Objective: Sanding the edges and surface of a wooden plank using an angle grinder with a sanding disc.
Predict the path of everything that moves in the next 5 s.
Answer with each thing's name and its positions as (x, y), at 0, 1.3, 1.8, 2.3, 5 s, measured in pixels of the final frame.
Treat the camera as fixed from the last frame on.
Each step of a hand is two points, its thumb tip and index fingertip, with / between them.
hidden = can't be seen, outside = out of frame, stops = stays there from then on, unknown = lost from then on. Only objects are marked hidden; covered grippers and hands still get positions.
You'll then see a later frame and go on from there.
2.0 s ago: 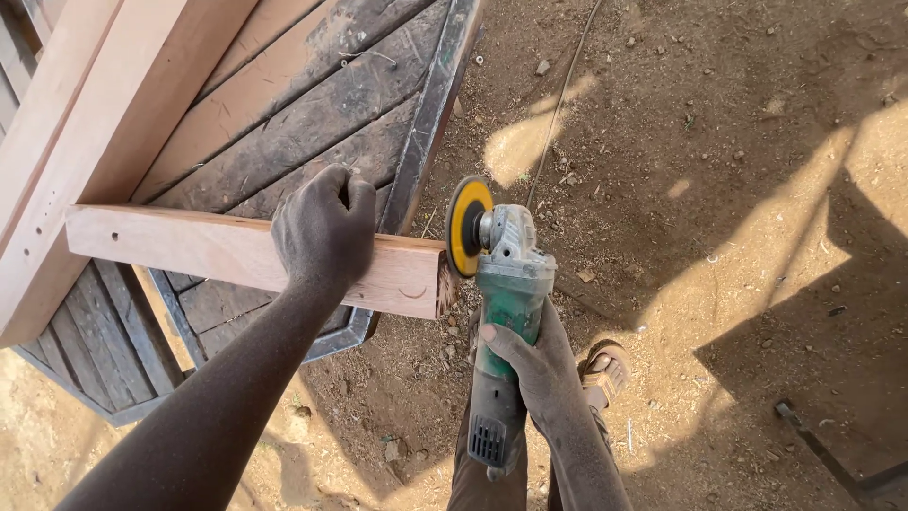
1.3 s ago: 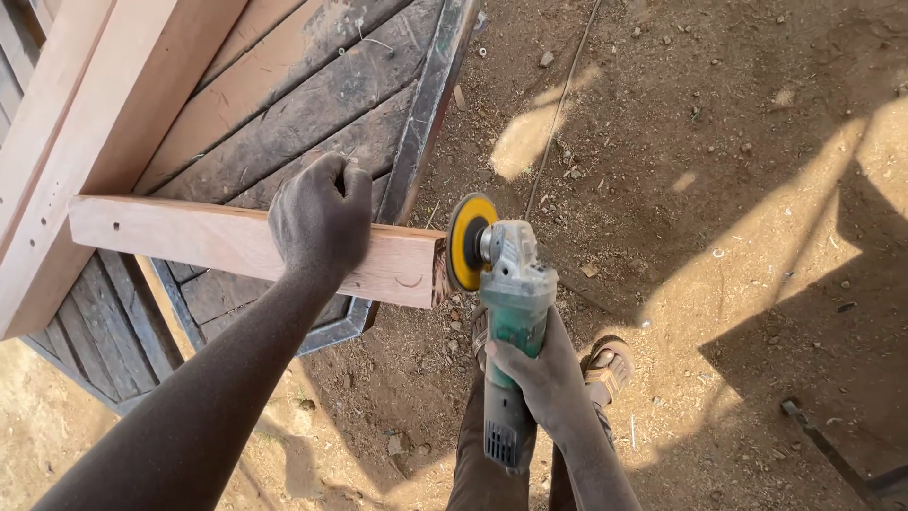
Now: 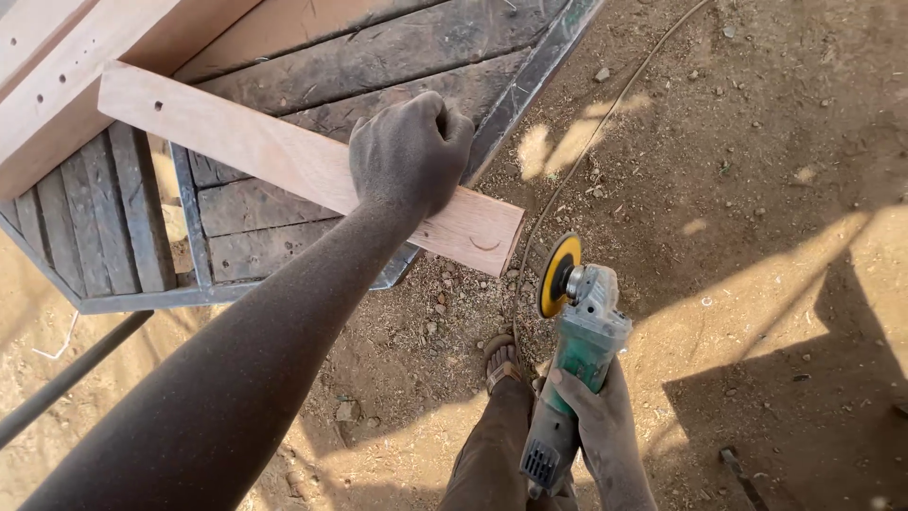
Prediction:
green angle grinder with yellow sanding disc: (582, 355) (635, 228) stops
short pale wooden plank with drilled holes: (309, 165) (415, 171) (413, 180) (415, 184) (419, 178)
left hand: (454, 117)/(446, 145) (334, 130)/(349, 139) (330, 114)/(340, 128) (334, 115)/(342, 132) (343, 151)/(362, 156)
right hand: (554, 369)/(568, 346) (614, 274)/(631, 238) (617, 266)/(631, 225) (617, 274)/(633, 229) (613, 279)/(647, 208)

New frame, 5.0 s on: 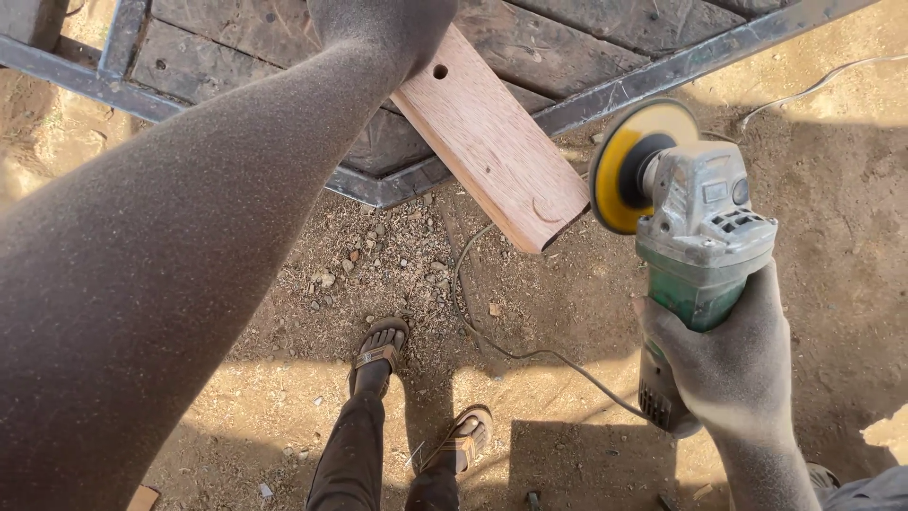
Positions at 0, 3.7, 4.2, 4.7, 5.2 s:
green angle grinder with yellow sanding disc: (695, 263) (707, 267) (608, 368) (676, 276) (657, 282)
right hand: (647, 302)/(708, 252) (667, 306)/(734, 301) (579, 414)/(617, 354) (623, 324)/(689, 295) (617, 333)/(687, 311)

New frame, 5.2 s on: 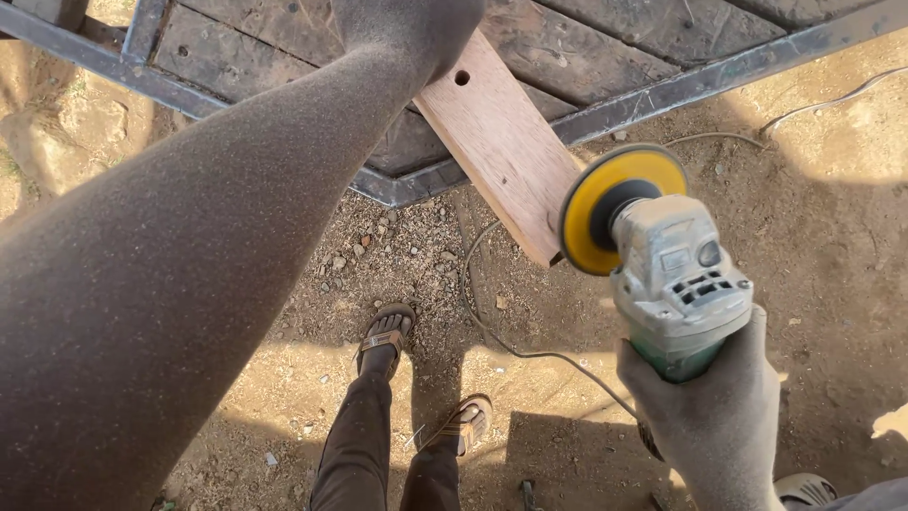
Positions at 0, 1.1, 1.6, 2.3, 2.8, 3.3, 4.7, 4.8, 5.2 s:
green angle grinder with yellow sanding disc: (674, 298) (711, 273) (714, 276) (718, 276) (677, 310) (743, 310) (558, 382) (562, 388) (683, 352)
short pale wooden plank with drilled holes: (477, 111) hidden hidden (478, 114) (473, 119) (476, 111) outside outside (409, 34)
right hand: (628, 347)/(702, 330) (646, 313)/(705, 276) (649, 322)/(738, 313) (645, 320)/(743, 314) (617, 357)/(709, 341) (686, 325)/(736, 291) (523, 392)/(561, 374) (524, 400)/(564, 379) (615, 374)/(664, 347)

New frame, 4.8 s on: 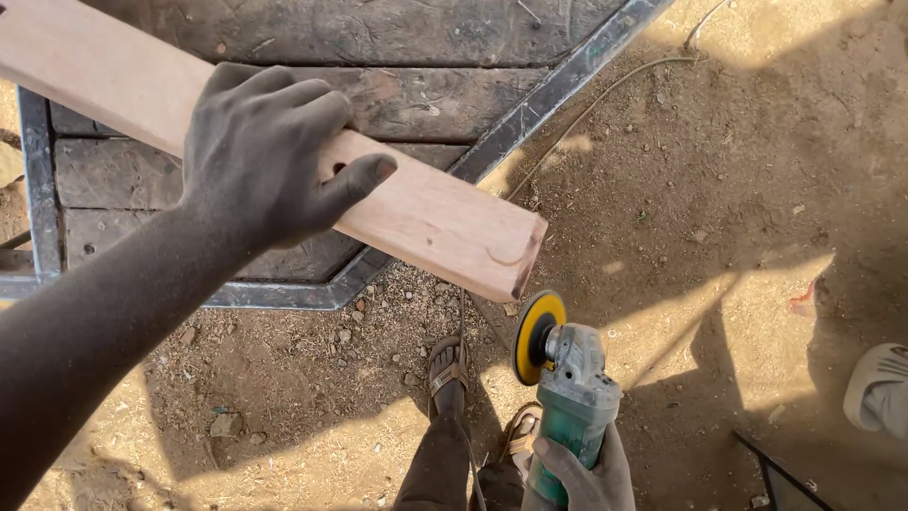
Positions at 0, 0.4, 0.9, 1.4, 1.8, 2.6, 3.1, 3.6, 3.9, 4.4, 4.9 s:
green angle grinder with yellow sanding disc: (573, 405) (652, 356) (623, 297) (636, 303) (630, 312) (659, 328) (603, 410) (582, 432) (576, 451) (616, 407) (587, 421)
short pale wooden plank with drilled holes: (255, 131) (264, 173) (298, 195) (302, 191) (301, 189) (290, 187) (263, 180) (259, 175) (261, 176) (262, 174) (246, 174)
left hand: (395, 161)/(322, 153) (370, 182)/(325, 164) (345, 185)/(331, 162) (347, 182)/(333, 160) (349, 182)/(334, 160) (342, 187)/(329, 160) stops
right hand: (540, 435)/(574, 392) (596, 403)/(636, 354) (584, 366)/(643, 307) (599, 374)/(665, 329) (596, 384)/(668, 338) (612, 391)/(652, 326) (588, 481)/(609, 380) (582, 493)/(595, 386) (597, 510)/(600, 424) (603, 498)/(624, 382) (603, 473)/(621, 353)

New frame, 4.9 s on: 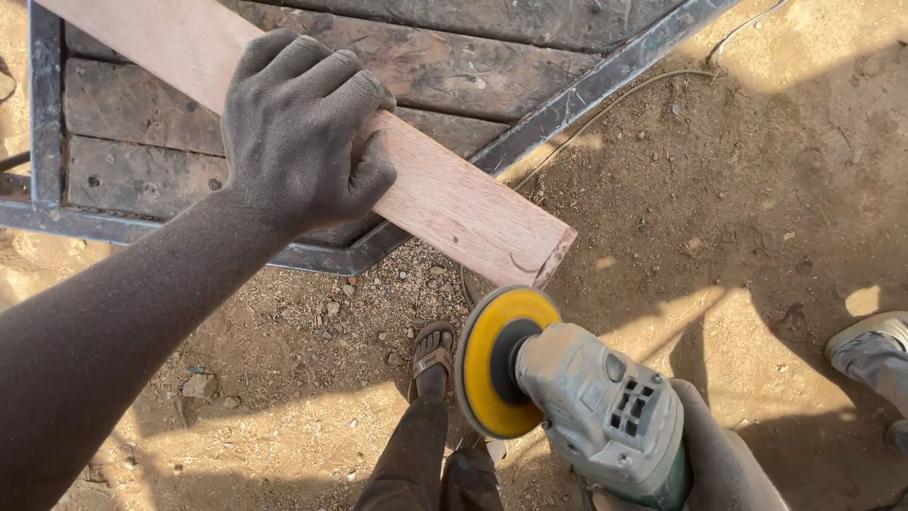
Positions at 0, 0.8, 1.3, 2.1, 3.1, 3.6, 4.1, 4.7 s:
green angle grinder with yellow sanding disc: (599, 412) (598, 414) (564, 446) (581, 422) (638, 318) (704, 241) (692, 268) (631, 349)
short pale wooden plank with drilled holes: (295, 121) (308, 57) (307, 25) (297, 58) (322, 55) hidden hidden (319, 61)
left hand: (384, 151)/(377, 111) (487, 22)/(430, 53) (471, 14)/(434, 48) (461, 52)/(432, 91) (448, 47)/(429, 86) unknown
right hand: (611, 463)/(638, 349) (573, 475)/(597, 402) (546, 497)/(582, 427) (557, 459)/(564, 414) (606, 356)/(629, 298) (653, 301)/(713, 245) (652, 312)/(679, 251) (631, 360)/(609, 343)

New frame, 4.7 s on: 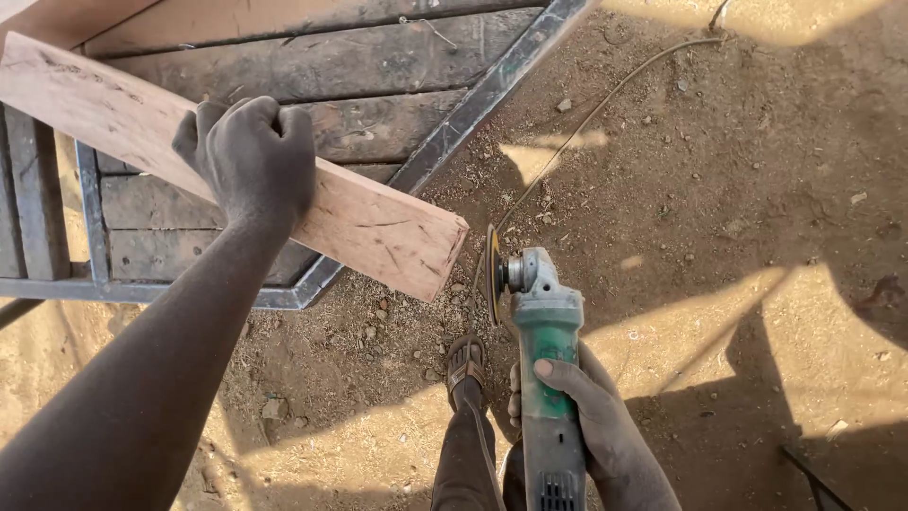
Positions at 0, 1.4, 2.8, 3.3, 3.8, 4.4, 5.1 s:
green angle grinder with yellow sanding disc: (546, 355) (589, 289) (545, 280) (559, 262) (579, 221) (538, 250) (552, 256)
short pale wooden plank with drilled holes: (220, 163) (236, 148) hidden hidden hidden (331, 203) (324, 199)
right hand: (540, 365)/(532, 350) (572, 306)/(568, 289) (534, 338)/(584, 291) (537, 328)/(590, 277) (559, 287)/(614, 249) (520, 305)/(557, 254) (535, 311)/(585, 264)

